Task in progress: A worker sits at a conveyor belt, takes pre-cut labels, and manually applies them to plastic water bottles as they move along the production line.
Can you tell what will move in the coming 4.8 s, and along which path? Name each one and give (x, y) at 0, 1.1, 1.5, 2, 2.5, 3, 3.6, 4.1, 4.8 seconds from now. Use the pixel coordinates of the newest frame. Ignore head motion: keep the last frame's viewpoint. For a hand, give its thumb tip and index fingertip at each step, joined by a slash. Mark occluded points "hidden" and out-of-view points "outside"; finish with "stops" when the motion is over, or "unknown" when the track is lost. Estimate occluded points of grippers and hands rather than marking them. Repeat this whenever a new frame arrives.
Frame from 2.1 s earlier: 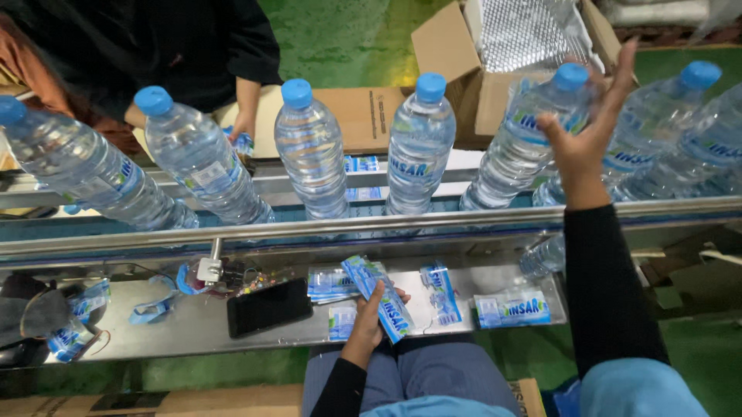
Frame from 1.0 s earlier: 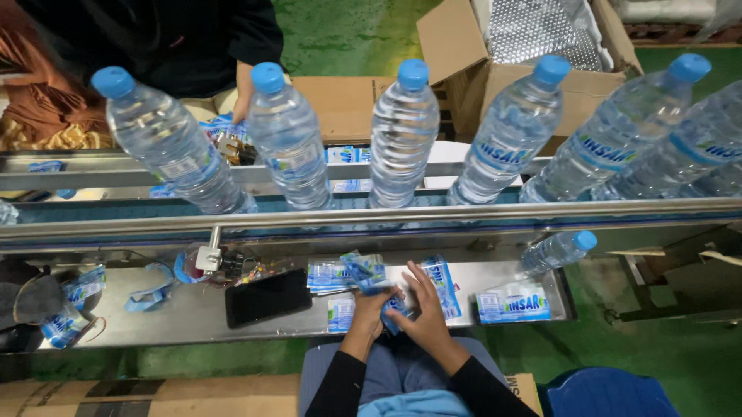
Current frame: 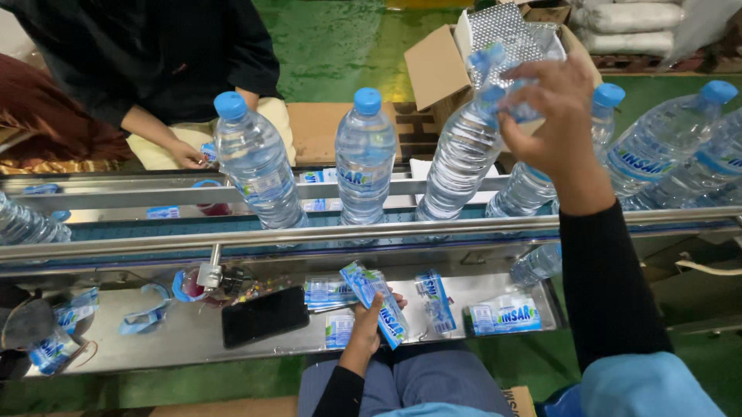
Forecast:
stack of blue bottle labels: (374, 301) (373, 302) (369, 301) (398, 294) (383, 297) (370, 297) stops
blue sleeve label: (503, 86) (543, 161) (553, 169) (553, 169) (553, 169) hidden hidden hidden hidden
blue sleeve label: (436, 301) (436, 301) (436, 301) (436, 301) (436, 301) (432, 274) (384, 289) (376, 285) (415, 280)
left hand: (381, 293)/(390, 291) (379, 293)/(391, 295) (376, 290)/(385, 291) (420, 308)/(406, 296) (414, 304)/(406, 295) (395, 295)/(395, 282) (377, 281)/(394, 284) (366, 280)/(394, 281) (388, 290)/(393, 283)
right hand: (505, 111)/(503, 112) (524, 169)/(598, 121) (490, 207)/(589, 198) (416, 285)/(421, 258) (445, 270)/(441, 252) (421, 283)/(439, 278) (393, 312)/(388, 283) (398, 300)/(408, 263) (408, 295)/(405, 296)

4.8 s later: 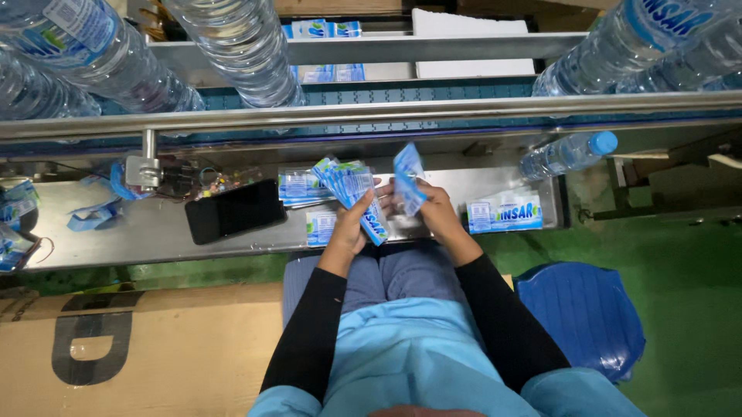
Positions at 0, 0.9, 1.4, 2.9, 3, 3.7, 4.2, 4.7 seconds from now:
left hand: (376, 189)/(382, 180) (385, 193)/(374, 185) (373, 193)/(377, 182) (366, 197)/(369, 184) (367, 198)/(370, 184) (361, 198)/(366, 181) (367, 196)/(375, 198) (360, 193)/(367, 191)
right hand: (397, 196)/(395, 197) (425, 170)/(426, 167) outside outside outside (588, 41)/outside (388, 208)/(406, 174) (369, 209)/(376, 179)

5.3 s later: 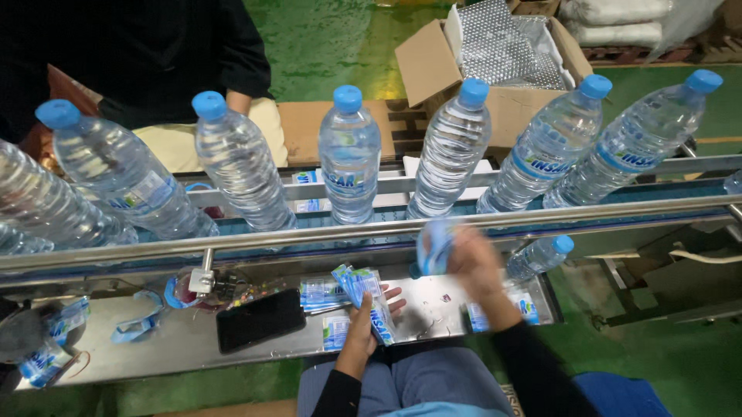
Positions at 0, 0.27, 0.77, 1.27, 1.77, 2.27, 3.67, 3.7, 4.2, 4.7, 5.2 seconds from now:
stack of blue bottle labels: (365, 301) (366, 302) (364, 301) (364, 302) (368, 301) (365, 300) (365, 303) (365, 304) (371, 301) (355, 290) (361, 303)
blue sleeve label: (436, 246) (512, 95) (538, 117) (564, 142) (573, 163) (573, 163) (573, 163) (573, 163) hidden hidden hidden
blue sleeve label: hidden hidden hidden hidden hidden (397, 302) (492, 165) (491, 170) (528, 173) stops
left hand: (367, 294)/(388, 287) (370, 293)/(389, 287) (367, 291)/(386, 286) (369, 292)/(383, 288) (384, 299)/(387, 292) (386, 291)/(378, 297) (368, 294)/(386, 289) (368, 294)/(388, 291) (389, 302)/(377, 296) (372, 294)/(365, 293) (365, 298)/(382, 290)
right hand: (459, 241)/(458, 248) (521, 124)/(520, 108) (508, 116)/(531, 70) (532, 137)/(615, 85) (546, 170)/(632, 158) (403, 294)/(406, 285) (488, 159)/(545, 109) (489, 162)/(546, 115) (463, 241)/(530, 202) (376, 306)/(378, 276) (442, 245)/(443, 247)

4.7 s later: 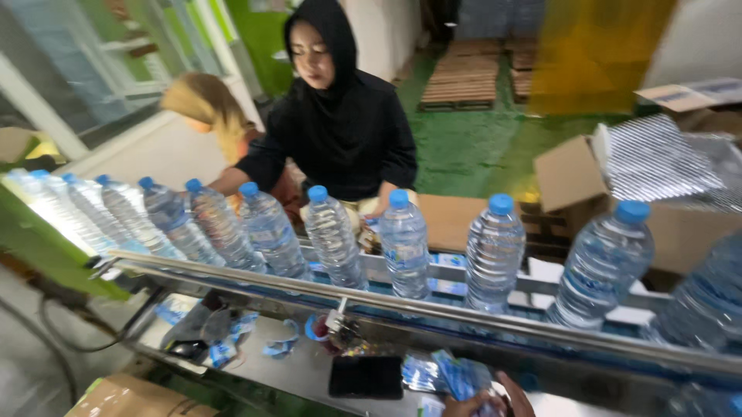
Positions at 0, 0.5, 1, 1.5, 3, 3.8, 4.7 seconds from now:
stack of blue bottle labels: (464, 380) (468, 395) (474, 396) stops
blue sleeve label: hidden (542, 343) (605, 197) (645, 219) outside stops
blue sleeve label: hidden hidden hidden hidden (497, 399) (595, 217) (664, 244)
left hand: (482, 390)/(474, 388) (473, 390)/(495, 390) (479, 389)/(500, 386) (479, 392)/(499, 390) (490, 403)/(487, 394) (479, 395)/(501, 394) (477, 394)/(498, 394)
right hand: (485, 406)/(491, 372) (569, 353)/(571, 356) (597, 206)/(608, 180) (639, 201)/(670, 165) (527, 394)/(525, 398) (599, 195)/(604, 183) (659, 225)/outside

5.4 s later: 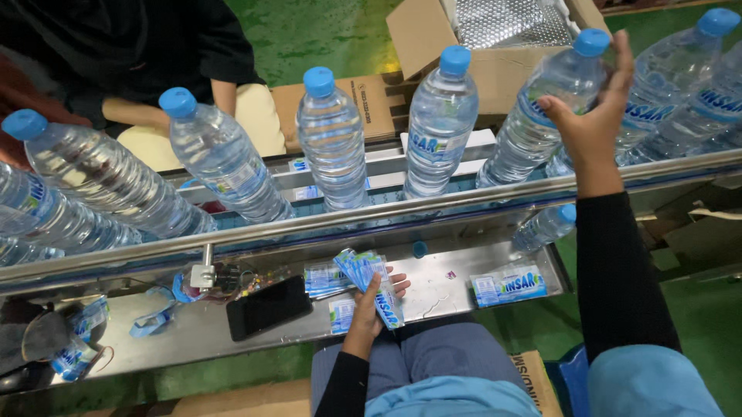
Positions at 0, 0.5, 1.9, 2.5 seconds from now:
blue sleeve label: (548, 110) (573, 125) (688, 115) (688, 115)
blue sleeve label: hidden hidden (504, 40) (525, 111)
right hand: (542, 96)/(623, 33) (557, 114)/(656, 53) (501, 33)/(511, 26) (515, 91)/(613, 34)

